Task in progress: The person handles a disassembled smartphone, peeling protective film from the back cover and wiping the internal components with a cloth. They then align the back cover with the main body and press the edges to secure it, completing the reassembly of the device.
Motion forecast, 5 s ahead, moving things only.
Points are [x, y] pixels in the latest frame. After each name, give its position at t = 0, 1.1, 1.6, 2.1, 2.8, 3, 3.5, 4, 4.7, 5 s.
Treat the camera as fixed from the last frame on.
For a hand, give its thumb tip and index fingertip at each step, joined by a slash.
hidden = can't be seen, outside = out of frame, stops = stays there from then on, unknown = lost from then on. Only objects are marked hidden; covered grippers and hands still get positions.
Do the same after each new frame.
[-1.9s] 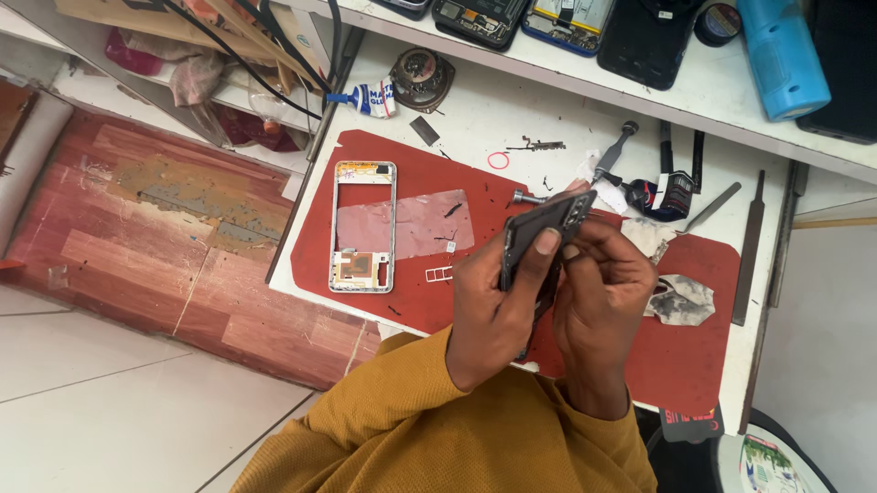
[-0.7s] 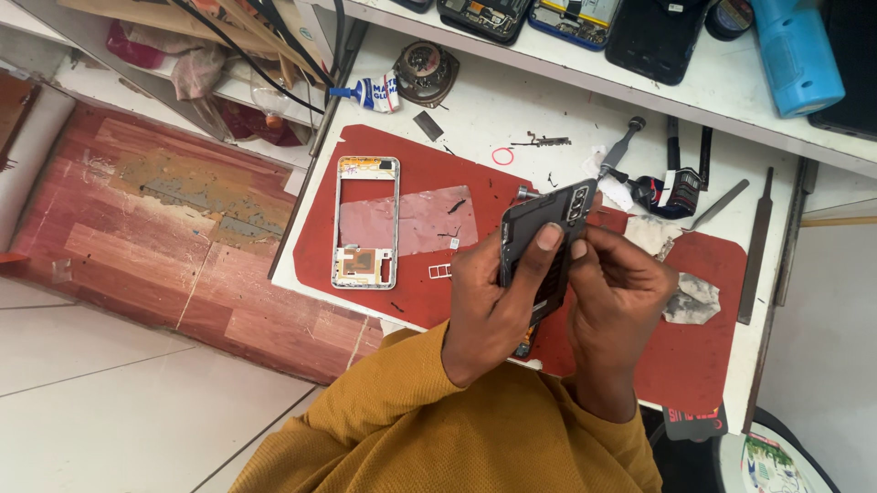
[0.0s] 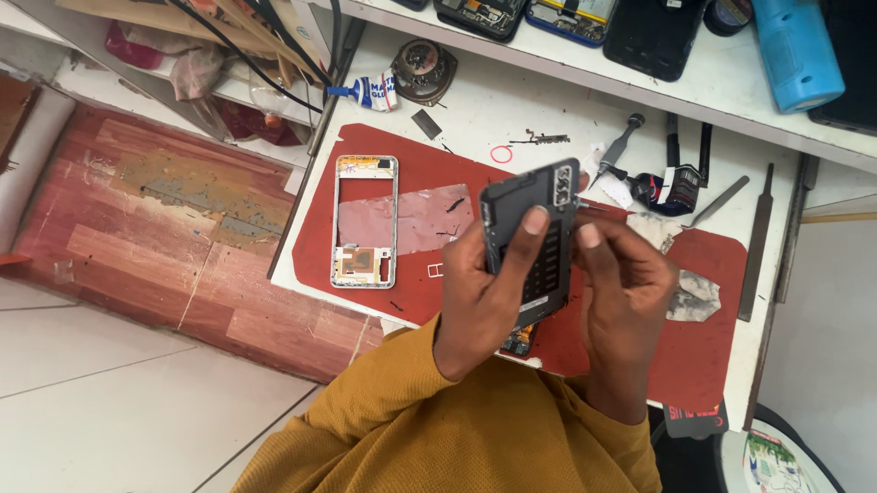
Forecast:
dark gray phone back cover: [530, 244] [541, 248] [542, 247] [535, 253] [562, 248] [556, 247] [483, 206] [487, 228] [485, 231] [476, 229]
left hand: [536, 216]/[560, 208] [548, 235]/[554, 244] [551, 234]/[561, 228] [551, 228]/[572, 222] [581, 249]/[599, 202] [574, 245]/[588, 207] [476, 159]/[506, 125] [486, 203]/[505, 152] [485, 210]/[505, 161] [472, 210]/[491, 157]
right hand: [588, 232]/[577, 219] [576, 240]/[569, 232] [573, 247]/[571, 228] [601, 216]/[605, 199] [602, 234]/[603, 220] [596, 237]/[597, 218] [581, 253]/[570, 240] [558, 257]/[559, 239] [560, 258]/[555, 241] [553, 257]/[546, 242]

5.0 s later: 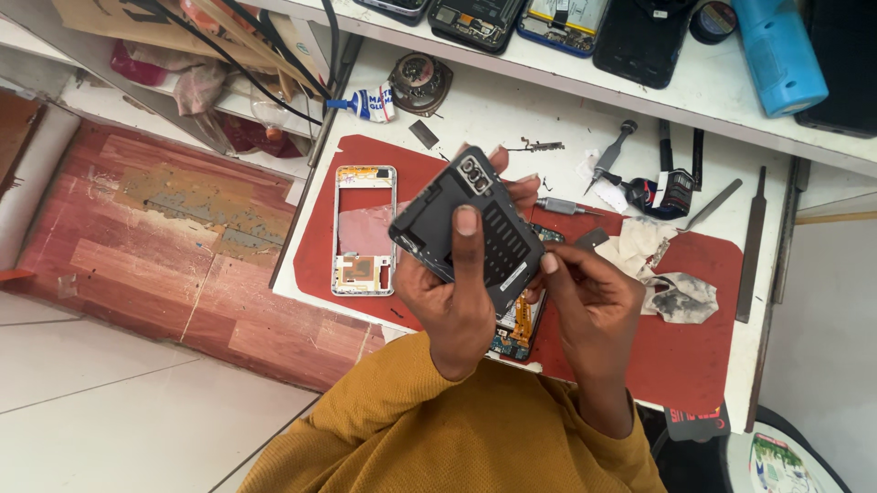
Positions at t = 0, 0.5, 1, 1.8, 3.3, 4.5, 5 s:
dark gray phone back cover: [470, 233] [486, 259] [466, 211] [479, 262] [471, 228] [487, 247] [473, 254]
left hand: [463, 214]/[482, 162] [489, 244]/[494, 188] [526, 235]/[506, 171] [540, 255]/[545, 214] [535, 246]/[544, 213] [546, 255]/[554, 224] [542, 255]/[550, 229]
right hand: [548, 259]/[540, 245] [551, 258]/[542, 250] [566, 250]/[558, 237] [571, 243]/[575, 235] [564, 249]/[567, 235] [565, 252]/[569, 236] [573, 252]/[567, 244]

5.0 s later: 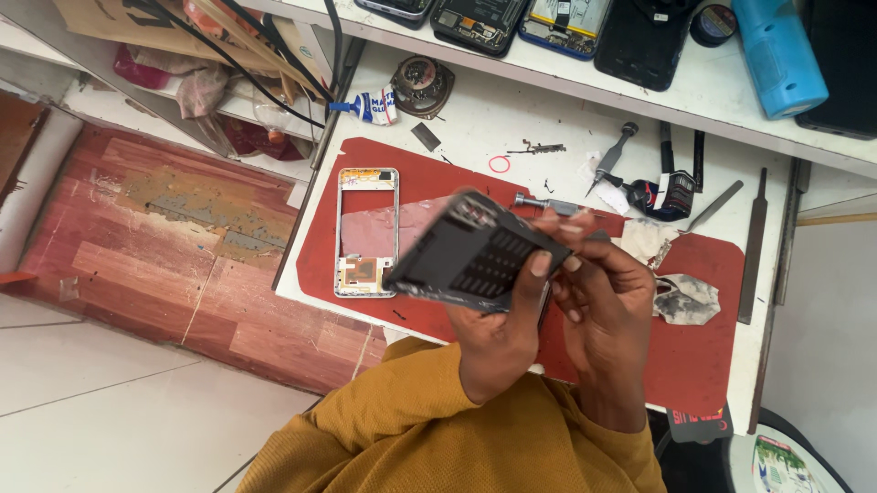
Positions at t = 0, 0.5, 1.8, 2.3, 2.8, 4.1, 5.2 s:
dark gray phone back cover: [476, 255] [497, 237] [471, 313] [409, 235] [445, 227] [479, 341] [471, 337]
left hand: [545, 256]/[554, 230] [556, 249]/[561, 215] [540, 268]/[536, 245] [474, 233]/[455, 190] [486, 237]/[496, 185] [563, 278]/[543, 270] [542, 275]/[531, 270]
right hand: [576, 254]/[570, 245] [571, 250]/[581, 235] [572, 257]/[577, 241] [717, 296]/[693, 326] [821, 308]/[803, 273] [589, 263]/[570, 252] [577, 265]/[556, 254]

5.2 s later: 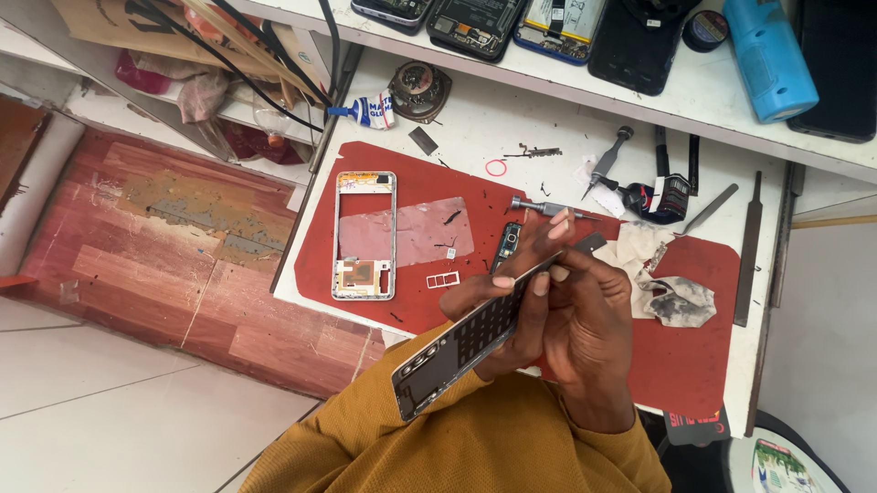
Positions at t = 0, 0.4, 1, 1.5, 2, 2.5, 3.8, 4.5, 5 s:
dark gray phone back cover: [469, 337] [454, 303] [456, 325] [448, 317] [452, 313] [445, 301] [446, 302] [434, 256] [451, 221]
left hand: [537, 275]/[526, 270] [530, 256]/[497, 237] [527, 270]/[521, 259] [506, 255]/[486, 255] [519, 254]/[526, 252] [514, 246]/[524, 244] [517, 254]/[510, 220] [494, 227]/[468, 194] [504, 197]/[527, 155]
right hand: [573, 265]/[553, 255] [572, 260]/[543, 240] [546, 259]/[529, 246] [537, 259]/[519, 241] [540, 256]/[523, 243] [533, 260]/[520, 238] [537, 255]/[521, 240] [551, 250]/[532, 240] [537, 234]/[520, 236]

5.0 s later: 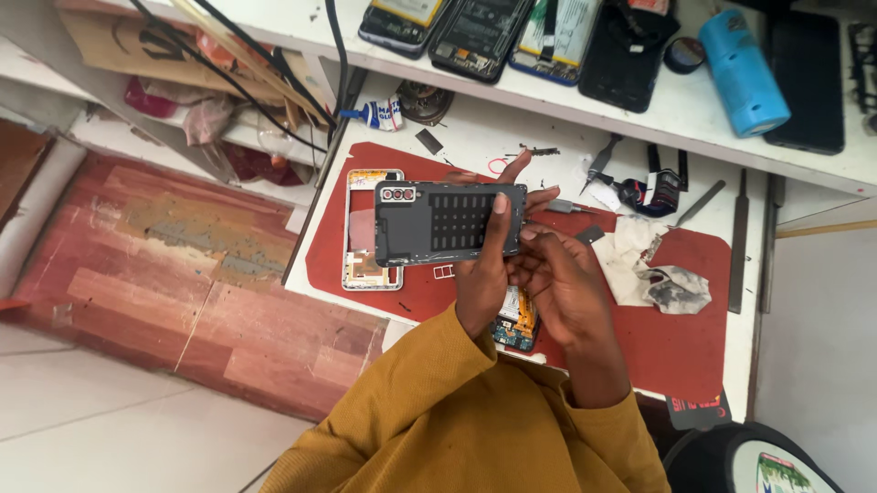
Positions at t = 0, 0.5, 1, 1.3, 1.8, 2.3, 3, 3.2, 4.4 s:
dark gray phone back cover: [451, 222] [456, 236] [471, 259] [504, 276] [525, 243] [532, 252] [454, 237] [460, 232] [581, 269]
left hand: [500, 196]/[521, 159] [513, 216]/[528, 175] [529, 238]/[515, 196] [558, 264]/[541, 231] [584, 241]/[583, 218] [586, 258]/[602, 240] [480, 220]/[512, 188] [480, 230]/[521, 201] [540, 244]/[541, 244]
right hand: [532, 234]/[516, 236] [532, 245]/[515, 243] [551, 273]/[531, 259] [568, 297]/[554, 277] [605, 261]/[584, 256] [609, 274]/[591, 257] [612, 270]/[605, 233] [556, 256]/[538, 248] [609, 332]/[590, 316]

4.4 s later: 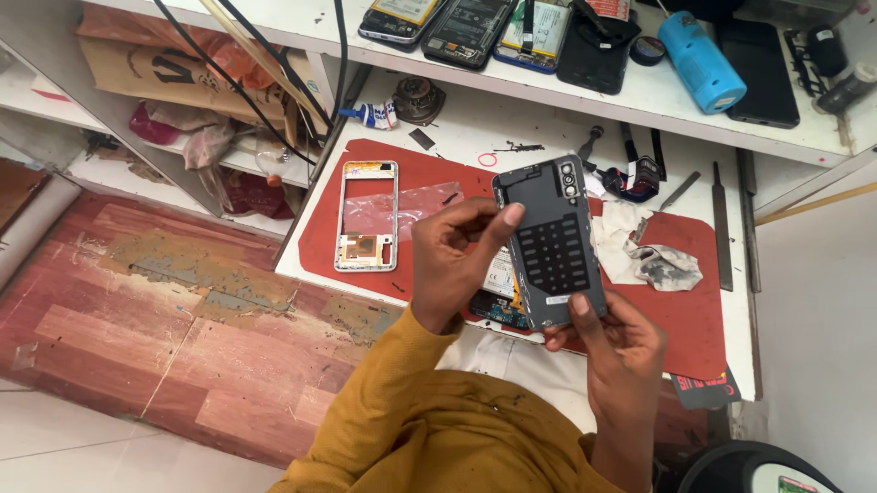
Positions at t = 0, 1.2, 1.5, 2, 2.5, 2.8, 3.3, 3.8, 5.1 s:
dark gray phone back cover: [550, 242] [554, 310] [552, 333] [539, 345] [535, 348] [535, 345] [539, 344] [532, 355] [531, 357]
left hand: [515, 212]/[516, 221] [529, 243]/[537, 232] [552, 266]/[557, 254] [551, 275]/[554, 263] [547, 279]/[544, 255] [547, 277]/[540, 251] [545, 272]/[553, 264] [542, 288]/[546, 269] [538, 298]/[543, 278]
right hand: [579, 300]/[563, 295] [595, 350]/[602, 320] [582, 301]/[592, 267] [571, 302]/[587, 271] [565, 306]/[581, 274] [563, 303]/[579, 274] [569, 303]/[586, 272] [562, 314]/[573, 285] [561, 316]/[572, 288]

